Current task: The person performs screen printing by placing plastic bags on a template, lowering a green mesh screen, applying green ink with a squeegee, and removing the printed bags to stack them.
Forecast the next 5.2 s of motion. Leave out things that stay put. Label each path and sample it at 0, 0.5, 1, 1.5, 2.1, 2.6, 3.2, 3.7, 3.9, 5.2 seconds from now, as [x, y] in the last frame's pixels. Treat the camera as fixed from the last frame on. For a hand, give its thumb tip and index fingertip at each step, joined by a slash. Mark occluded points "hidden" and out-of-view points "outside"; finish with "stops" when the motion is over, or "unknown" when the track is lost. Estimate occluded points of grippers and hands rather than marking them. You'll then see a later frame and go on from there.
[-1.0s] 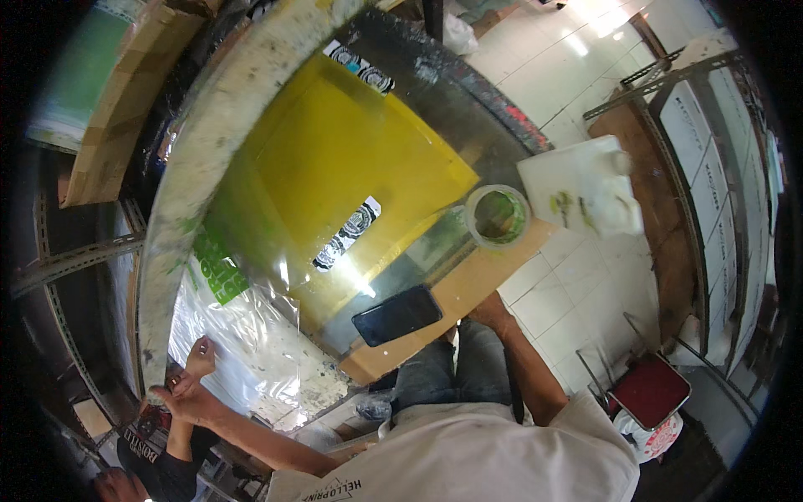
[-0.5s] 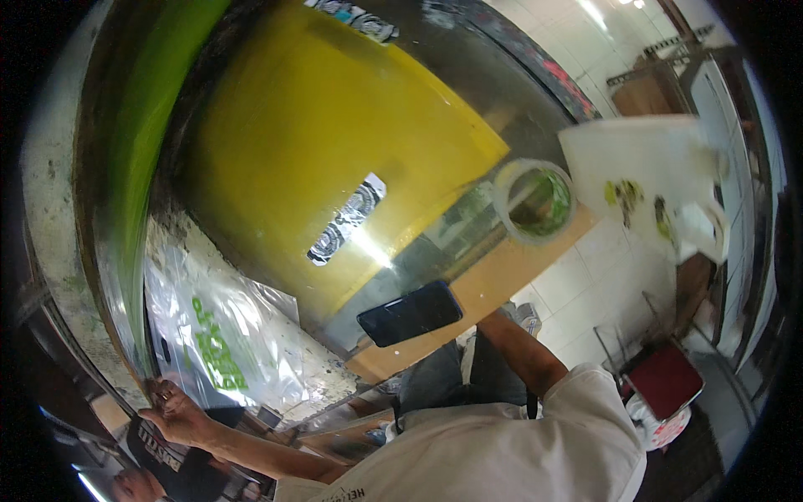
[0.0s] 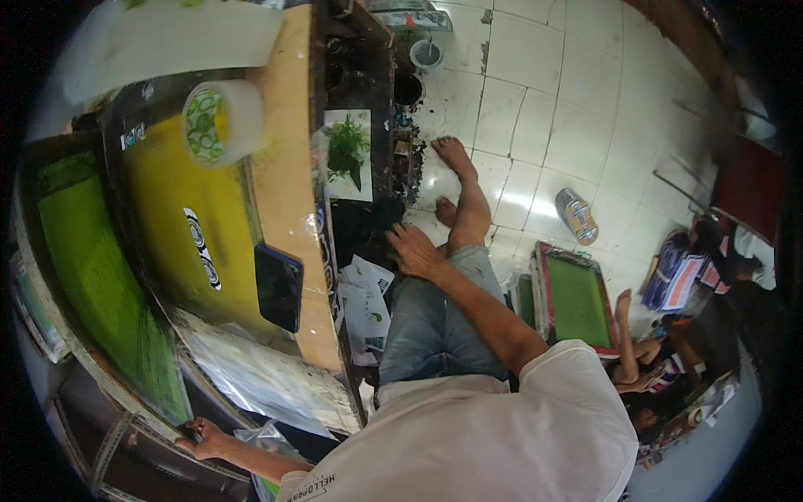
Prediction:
green mesh printing screen: [103, 286] [102, 283] [121, 281] [116, 273] [152, 245] [167, 244] [138, 264] [116, 298] [115, 299] [96, 356]
black cloth rag: [370, 226] [384, 215] [411, 247] [136, 181] hidden hidden hidden [417, 226] [436, 207] hidden
clear plastic bag: hidden hidden [212, 411] [212, 411] [212, 411] [212, 411] [212, 411] [212, 411] [212, 411] [201, 348]
left hand: [175, 439]/[180, 429] [176, 439]/[178, 432] [200, 441]/[201, 430] [192, 420]/[201, 425] [228, 420]/[237, 424] [235, 426]/[241, 424] [218, 417]/[223, 423] [188, 426]/[194, 429] [183, 427]/[189, 429] [235, 305]/[222, 302]
right hand: [398, 259]/[386, 233] [334, 243]/[326, 231] [417, 215]/[410, 223] [68, 137]/[67, 156] [181, 121]/[185, 113] [297, 140]/[289, 127] [190, 177]/[175, 178] [401, 230]/[350, 188] [434, 203]/[426, 196] unknown

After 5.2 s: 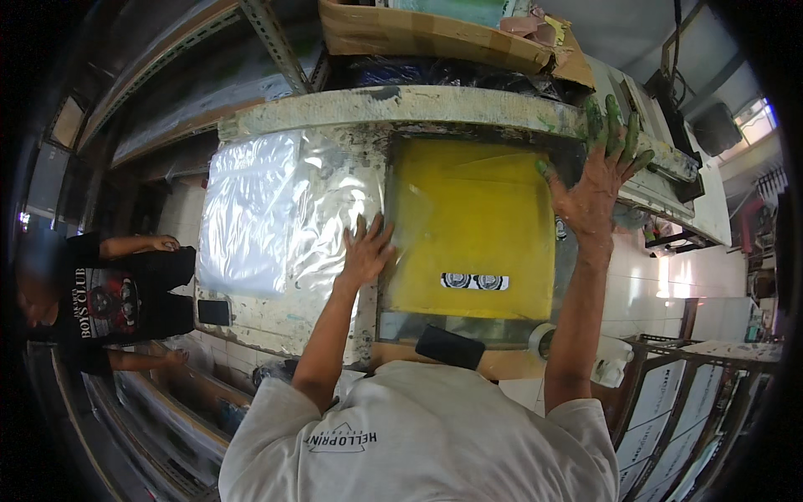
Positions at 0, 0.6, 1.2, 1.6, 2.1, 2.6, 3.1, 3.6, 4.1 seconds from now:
green mesh printing screen: [439, 108] [459, 91] [463, 90] [459, 89] [451, 176] [443, 204] stops
clear plastic bag: [358, 207] [441, 205] [463, 210] [465, 210] [454, 257] hidden hidden hidden hidden
wooden squeegee: [484, 112] [484, 112] [484, 112] [484, 112] [484, 112] [484, 112] [482, 120] [489, 238] [488, 263]
left hand: [394, 249]/[388, 224] [493, 231]/[489, 195] [522, 250]/[517, 214] [507, 248]/[502, 213] [286, 229]/[255, 211] [333, 295]/[303, 285] [336, 295]/[307, 284] [338, 293]/[309, 280] [348, 293]/[310, 276]
right hand: [547, 165]/[604, 115] [548, 153]/[588, 99] [547, 151]/[593, 100] [549, 153]/[592, 100] [547, 252]/[567, 222] [492, 168]/[502, 135] [484, 128]/[471, 109] [495, 249]/[486, 236] [490, 278]/[482, 252]

